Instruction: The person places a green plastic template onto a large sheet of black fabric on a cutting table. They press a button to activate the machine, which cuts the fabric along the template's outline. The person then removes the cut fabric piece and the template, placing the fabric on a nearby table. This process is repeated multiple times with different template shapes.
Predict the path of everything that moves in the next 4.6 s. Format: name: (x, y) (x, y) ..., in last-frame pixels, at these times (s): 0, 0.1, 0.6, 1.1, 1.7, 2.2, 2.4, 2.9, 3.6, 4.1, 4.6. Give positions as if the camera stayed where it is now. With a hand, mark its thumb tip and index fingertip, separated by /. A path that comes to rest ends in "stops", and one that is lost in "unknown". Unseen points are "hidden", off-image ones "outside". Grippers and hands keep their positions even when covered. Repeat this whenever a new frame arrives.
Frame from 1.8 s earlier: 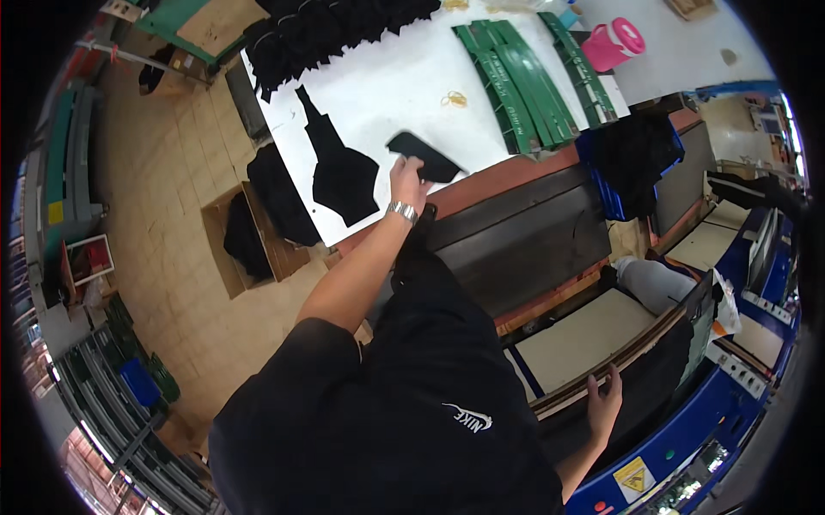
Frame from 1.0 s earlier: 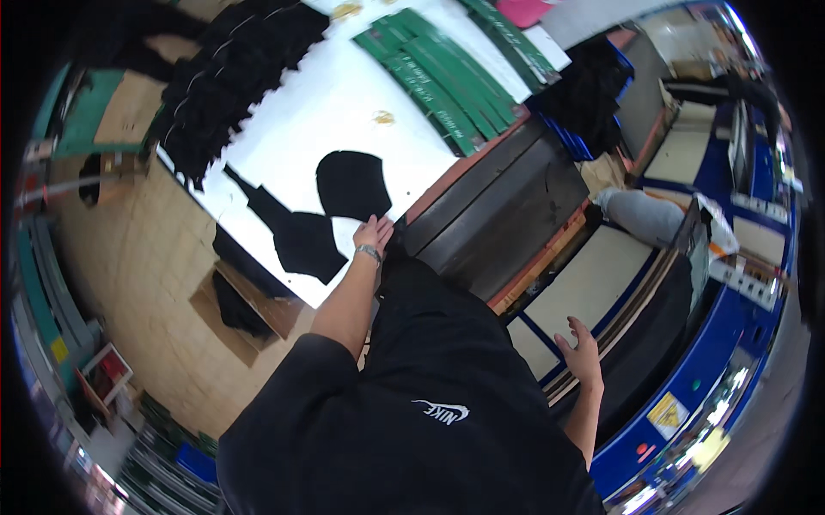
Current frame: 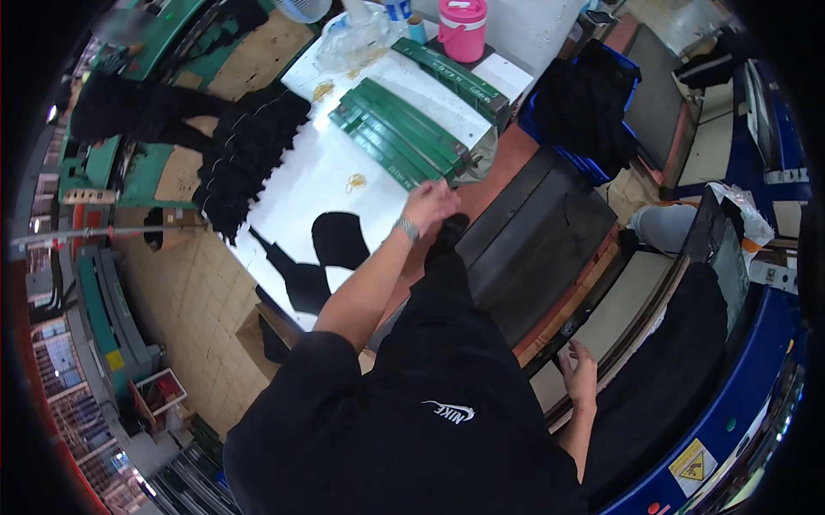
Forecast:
green tapered cutting template: (455, 75) (455, 75) (455, 75) (447, 110) (654, 367) (678, 380) (672, 364) (668, 354) (660, 351) stops
green tapered cutting template: (449, 84) (449, 84) (449, 84) (432, 119) (632, 341) (648, 324) (639, 317) (630, 310) (621, 300) stops
left hand: (443, 179)/(446, 189) (439, 127)/(443, 131) (429, 77)/(433, 81) (444, 97)/(444, 102) (654, 346)/(655, 340) (676, 326)/(668, 329) (668, 318)/(658, 324) (663, 315)/(652, 321) (702, 271)/(708, 264) (696, 271)/(702, 268) (697, 272)/(703, 269)
right hand: (562, 355)/(572, 341) (572, 345)/(581, 332) (519, 367)/(530, 364) (535, 334)/(546, 333) (619, 401)/(623, 381) (632, 411)/(656, 417) (632, 399)/(654, 405) (631, 392)/(652, 397) (607, 411)/(622, 429) (601, 409)/(609, 424) (602, 409)/(609, 423)

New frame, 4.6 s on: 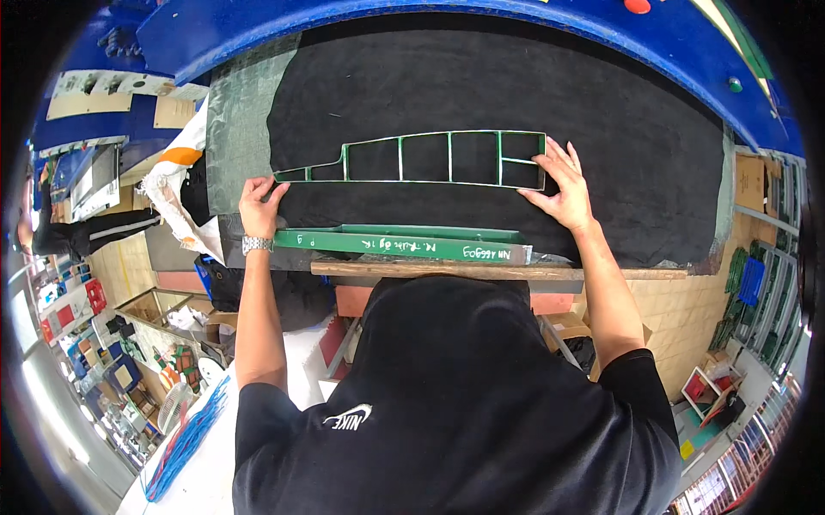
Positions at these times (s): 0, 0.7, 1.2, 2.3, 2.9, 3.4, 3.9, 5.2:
green tapered cutting template: (412, 158) (432, 155) (432, 155) (425, 155) (432, 156) (431, 152) (432, 153) (440, 149)
green tapered cutting template: (404, 243) (409, 243) (504, 240) (612, 161) (605, 173) (608, 177) (612, 174) (630, 202)
large black fabric sheet: (490, 135) (490, 135) (490, 135) (490, 135) (490, 135) (490, 135) (490, 135) (540, 187)
sliding cutting table with wooden handle: (490, 270) (490, 270) (490, 270) (490, 270) (490, 270) (490, 270) (490, 270) (535, 254)
left hand: (286, 185)/(273, 176) (402, 247)/(395, 238) (481, 268)/(476, 263) (523, 194)/(519, 167) (526, 189)/(519, 176) (521, 188)/(514, 172) (525, 188)/(519, 173) (517, 247)/(519, 230)
right hand: (526, 190)/(535, 159) (544, 237)/(554, 220) (549, 291)/(554, 225) (634, 192)/(632, 142) (616, 194)/(613, 152) (613, 198)/(611, 152) (619, 198)/(614, 150) (688, 229)/(678, 238)

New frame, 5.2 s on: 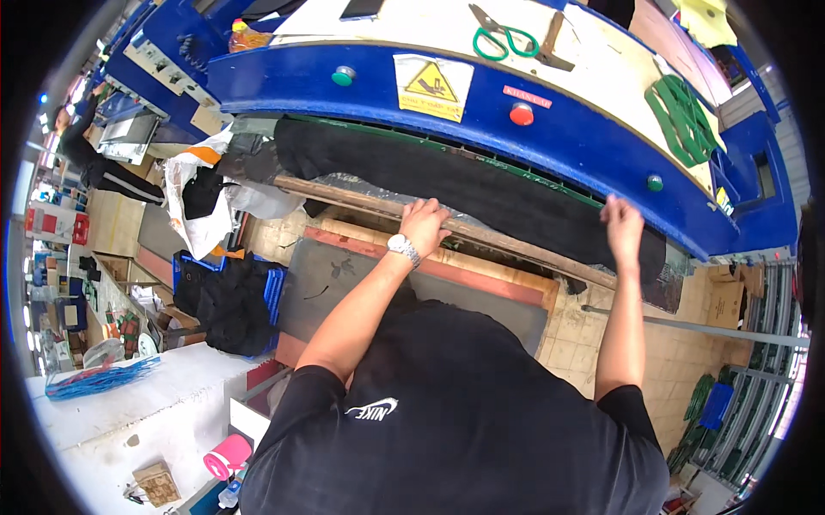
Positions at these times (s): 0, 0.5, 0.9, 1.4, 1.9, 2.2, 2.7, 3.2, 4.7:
green tapered cutting template: (387, 133) (379, 153) (373, 170) (365, 193) (356, 239) (354, 243) (346, 245) (346, 245) (335, 202)
green tapered cutting template: (548, 183) (542, 205) (537, 223) (530, 246) (566, 247) (579, 262) (589, 271) (594, 258) (594, 258)
long tapered black fabric strip: hidden hidden hidden hidden hidden hidden (507, 299) (438, 302) (239, 231)
large black fabric sheet: (470, 187) (481, 270) stops
sliding cutting table with wooden handle: (458, 228) (471, 222) (464, 220) (353, 330) stops
left hand: (446, 233)/(447, 215) (453, 228)/(454, 210) (453, 223)/(452, 208) (434, 226)/(431, 219) (444, 255)/(444, 242) (452, 265)/(450, 250) (480, 289)/(484, 278) (366, 305)/(357, 288) (305, 231)/(313, 234)
right hand: (611, 194)/(607, 213) (548, 263)/(560, 249) (543, 260)/(554, 250) (506, 270)/(527, 233) (562, 287)/(578, 245) (581, 291)/(594, 246) (574, 285)/(588, 245) (509, 322)/(507, 318) (374, 229)/(366, 183)

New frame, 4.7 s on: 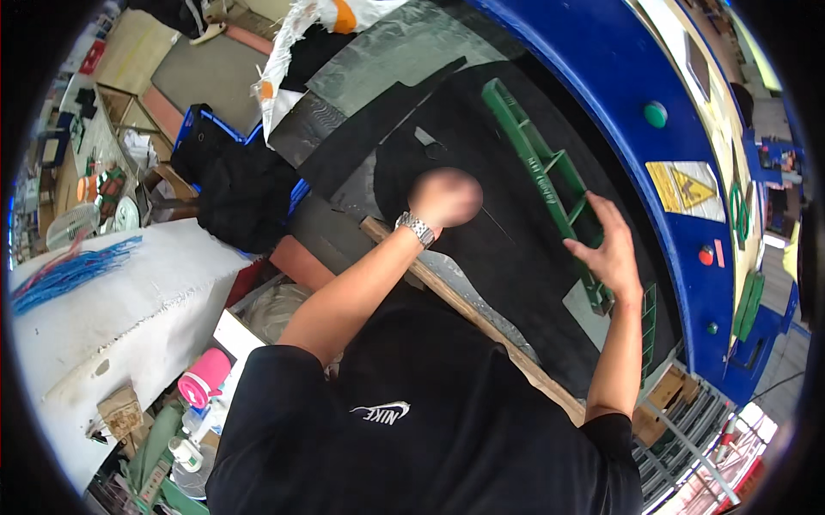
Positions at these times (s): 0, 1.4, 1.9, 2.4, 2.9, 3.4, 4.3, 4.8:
green tapered cutting template: (548, 187) hidden (600, 195) stops
long tapered black fabric strip: (374, 126) (374, 126) (370, 135) (346, 126) (201, 325) (302, 456) (382, 470) (352, 457)
long tapered black fabric strip: (496, 232) (374, 137) (369, 138) (336, 128) (193, 384) (309, 475) (382, 473) (352, 459)
left hand: (475, 182)/(467, 180) (318, 213)/(321, 193) (303, 205)/(300, 194) (329, 178)/(306, 138) (274, 246)/(267, 227) (342, 406)/(342, 396) (410, 436)/(410, 431) (372, 426)/(373, 415)
right hand: (574, 245)/(591, 196) (479, 53)/(486, 65) (466, 70)/(481, 70) (404, 40)/(414, 34) (141, 390)/(114, 386) (255, 483)/(243, 484) (346, 484)/(343, 482) (320, 465)/(318, 464)

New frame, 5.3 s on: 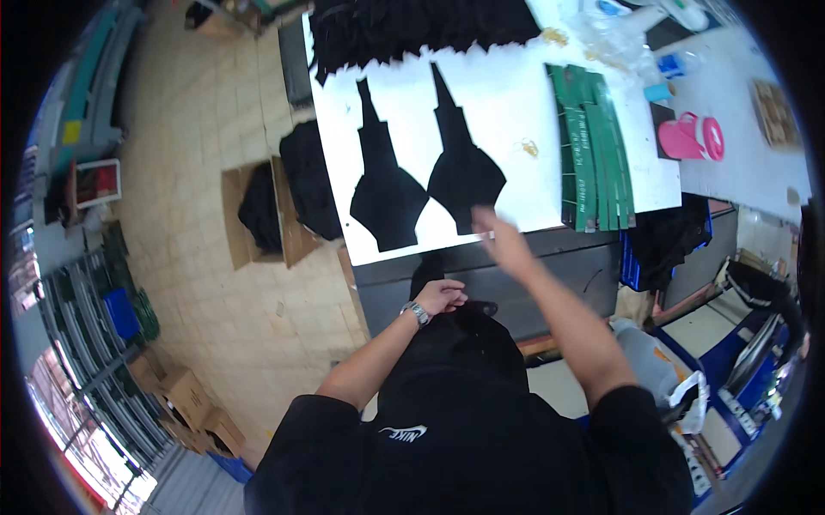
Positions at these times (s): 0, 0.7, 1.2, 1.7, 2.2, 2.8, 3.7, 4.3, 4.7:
green tapered cutting template: (543, 487) (543, 487) (543, 487) (543, 487) (559, 477) (579, 485) (598, 469) stops
green tapered cutting template: (458, 514) (458, 514) (458, 514) (458, 514) (453, 492) (462, 507) (583, 479) (592, 472) (592, 475)
large black fabric sheet: hidden (527, 459) (520, 442) (524, 435) stops
sliding cutting table with wooden handle: hidden (545, 468) (535, 452) (532, 440) stops
left hand: (461, 287)/(463, 284) (600, 356)/(594, 350) (579, 460)/(575, 459) (557, 485)/(557, 476) (543, 481)/(541, 479) (575, 482)/(571, 479) (595, 466)/(588, 463) (592, 468)/(587, 464) (590, 473)/(586, 468)
right hand: (479, 230)/(477, 214) (504, 470)/(503, 475) (477, 463)/(474, 473) (454, 513)/(453, 506) (451, 502)/(460, 490) (451, 514)/(455, 504) (582, 480)/(576, 475) (593, 473)/(588, 464) (588, 471)/(584, 463)

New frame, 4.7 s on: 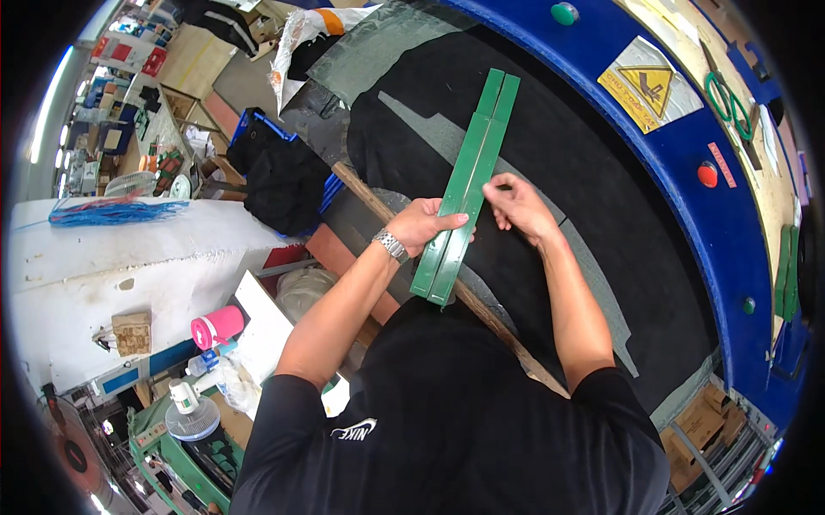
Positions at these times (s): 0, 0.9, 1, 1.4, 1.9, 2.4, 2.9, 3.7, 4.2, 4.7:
green tapered cutting template: (459, 183) (233, 331) (221, 350) (234, 382) (261, 333) (268, 323) (260, 332) (260, 332) (260, 332) hidden
green tapered cutting template: (477, 188) (258, 308) (238, 327) (231, 368) (270, 336) (276, 329) (265, 338) (265, 338) (265, 338) hidden
pair of long green templates: hidden (290, 371) (290, 371) (290, 371) (290, 371) (290, 371) (290, 371) (273, 362) (369, 296) (497, 249)
sliding cutting table with wooden handle: (462, 294) (462, 294) (462, 294) (462, 294) (462, 294) (462, 294) (462, 294) (462, 294) (462, 294) (470, 259)
left hand: (467, 218)/(471, 219) (265, 363)/(276, 338) (258, 379)/(265, 354) (263, 386)/(260, 367) (343, 413)/(346, 402) (338, 400)/(347, 387) (334, 405)/(342, 393) (336, 425)/(341, 414) (289, 325)/(296, 314) (386, 187)/(385, 176)
right hand: (485, 185)/(487, 189) (235, 230)/(222, 272) (202, 267)/(210, 304) (203, 373)/(214, 373) (262, 346)/(266, 340) (267, 338)/(272, 329) (289, 366)/(285, 356) (284, 361)/(290, 351) (397, 323)/(411, 304) (509, 289)/(519, 277)

